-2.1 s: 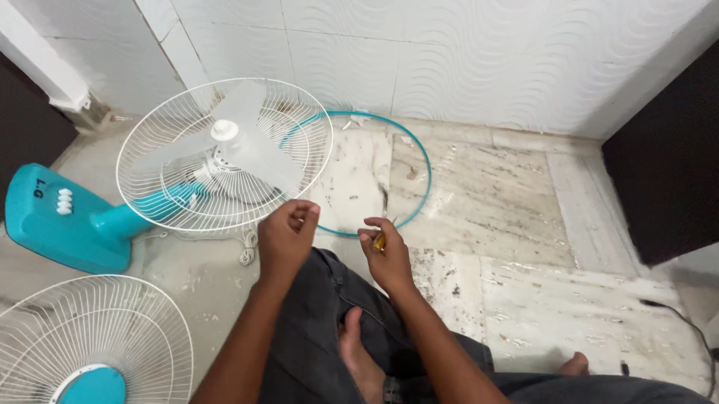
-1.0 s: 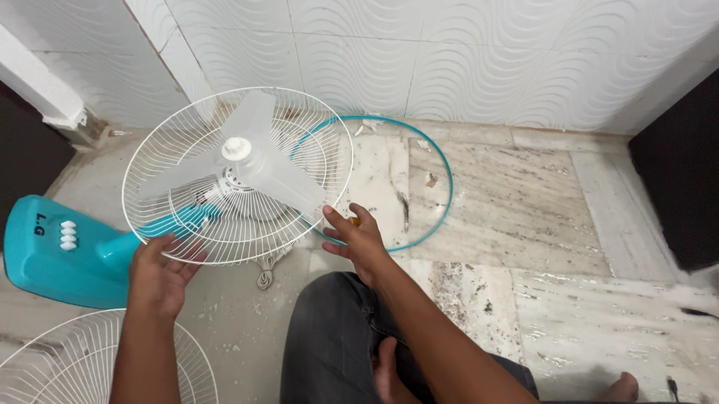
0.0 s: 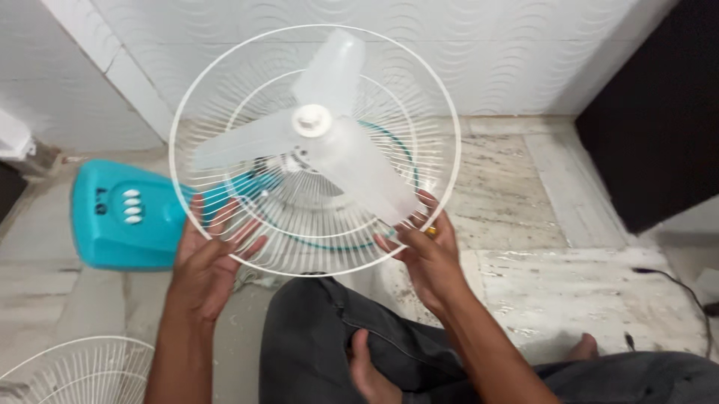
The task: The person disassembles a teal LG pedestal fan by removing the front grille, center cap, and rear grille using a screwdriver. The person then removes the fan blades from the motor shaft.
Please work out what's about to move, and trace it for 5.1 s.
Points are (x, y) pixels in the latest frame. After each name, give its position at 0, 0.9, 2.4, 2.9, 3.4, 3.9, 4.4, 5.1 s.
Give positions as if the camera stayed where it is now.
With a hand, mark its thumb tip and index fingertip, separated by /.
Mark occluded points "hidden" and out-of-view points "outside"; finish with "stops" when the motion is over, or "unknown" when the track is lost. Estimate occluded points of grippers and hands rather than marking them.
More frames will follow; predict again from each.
teal fan with white rear grille: (270, 180) (417, 221) (414, 219) (420, 219) stops
yellow-handled screwdriver: (430, 230) (575, 319) (519, 168) (491, 166) (498, 164) (484, 165) (480, 161) (476, 161)
white round center cap: (311, 119) (495, 190) (484, 188) (473, 192) (480, 190) (475, 190) stops
translucent three-blade fan rotor: (317, 130) (486, 200) (478, 198) (469, 204) (473, 204) (462, 203) stops
left hand: (231, 244)/(203, 191) (388, 276)/(355, 222) (388, 266)/(358, 206) (397, 254)/(387, 185) (463, 234)/(459, 184) (442, 220)/(457, 183) stops
right hand: (399, 231)/(417, 192) (549, 307)/(554, 273) (469, 198)/(492, 176) (460, 197)/(474, 190) (463, 197)/(478, 188) (466, 196)/(477, 192) (468, 199)/(469, 182) (464, 199)/(475, 187)

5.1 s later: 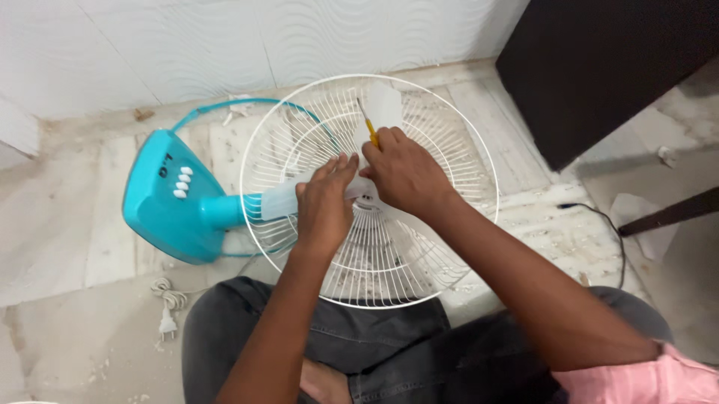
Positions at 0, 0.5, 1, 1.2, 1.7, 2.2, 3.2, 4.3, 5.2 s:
yellow-handled screwdriver: (371, 128) (381, 127) (402, 135) (406, 126) (397, 147) (386, 156) (377, 184) (406, 158) (510, 143)
left hand: (346, 198)/(355, 156) (350, 197)/(356, 157) (348, 195)/(356, 156) (358, 201)/(356, 154) (385, 174)/(366, 154) (383, 176)/(372, 157) (379, 202)/(374, 153) (382, 196)/(366, 155) (374, 191)/(372, 151)
right hand: (365, 173)/(376, 158) (362, 167)/(392, 167) (363, 151)/(388, 175) (375, 144)/(393, 163) (385, 159)/(388, 148) (374, 169)/(374, 159) (391, 189)/(391, 163) (387, 172)/(394, 128) (505, 142)/(504, 133)

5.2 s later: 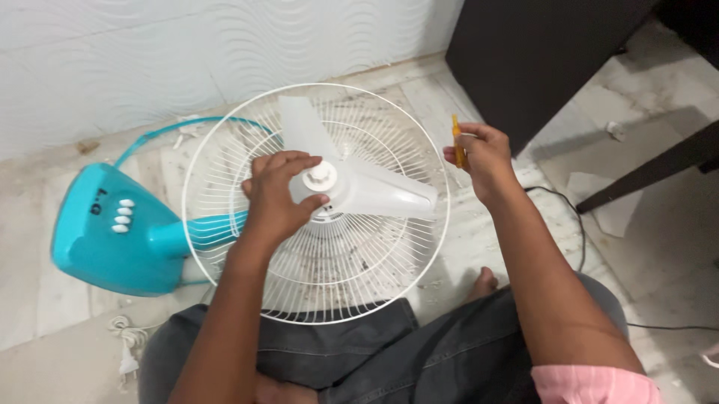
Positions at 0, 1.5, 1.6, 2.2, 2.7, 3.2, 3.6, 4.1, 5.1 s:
yellow-handled screwdriver: (457, 141) (447, 207) stops
white round center cap: (319, 175) (323, 171) (322, 169) (320, 169) (318, 165) (330, 148) (411, 112) (464, 136) (480, 145)
translucent three-blade fan rotor: (324, 186) (326, 180) (325, 179) (322, 181) (320, 180) (321, 176) (341, 166) (334, 164) (331, 163)
left hand: (326, 204)/(319, 164) (333, 195)/(302, 152) (332, 196)/(299, 154) (330, 196)/(309, 160) (326, 200)/(305, 151) (332, 171)/(314, 136) (357, 159)/(344, 133) (353, 172)/(342, 147) (342, 179)/(331, 149)
right hand: (455, 140)/(454, 130) (342, 165)/(342, 143) (342, 160)/(343, 140) (329, 174)/(328, 148) (318, 177)/(320, 148) (332, 155)/(338, 131) (413, 117)/(422, 98) (463, 139)/(471, 132) (469, 142)/(472, 138)

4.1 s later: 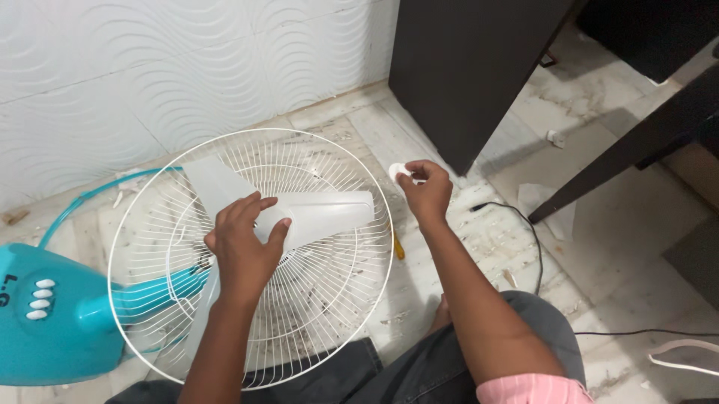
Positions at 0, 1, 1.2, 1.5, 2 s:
white round center cap: (400, 173) (416, 181) (411, 194) (402, 219) (402, 219)
left hand: (287, 227)/(274, 203) (276, 236)/(261, 208) (273, 241)/(255, 214) (238, 231)/(200, 214) (253, 253)/(242, 225)
right hand: (399, 177)/(406, 170) (405, 180)/(407, 175) (397, 165)/(397, 160) (341, 210)/(342, 208) (283, 263)/(294, 224)

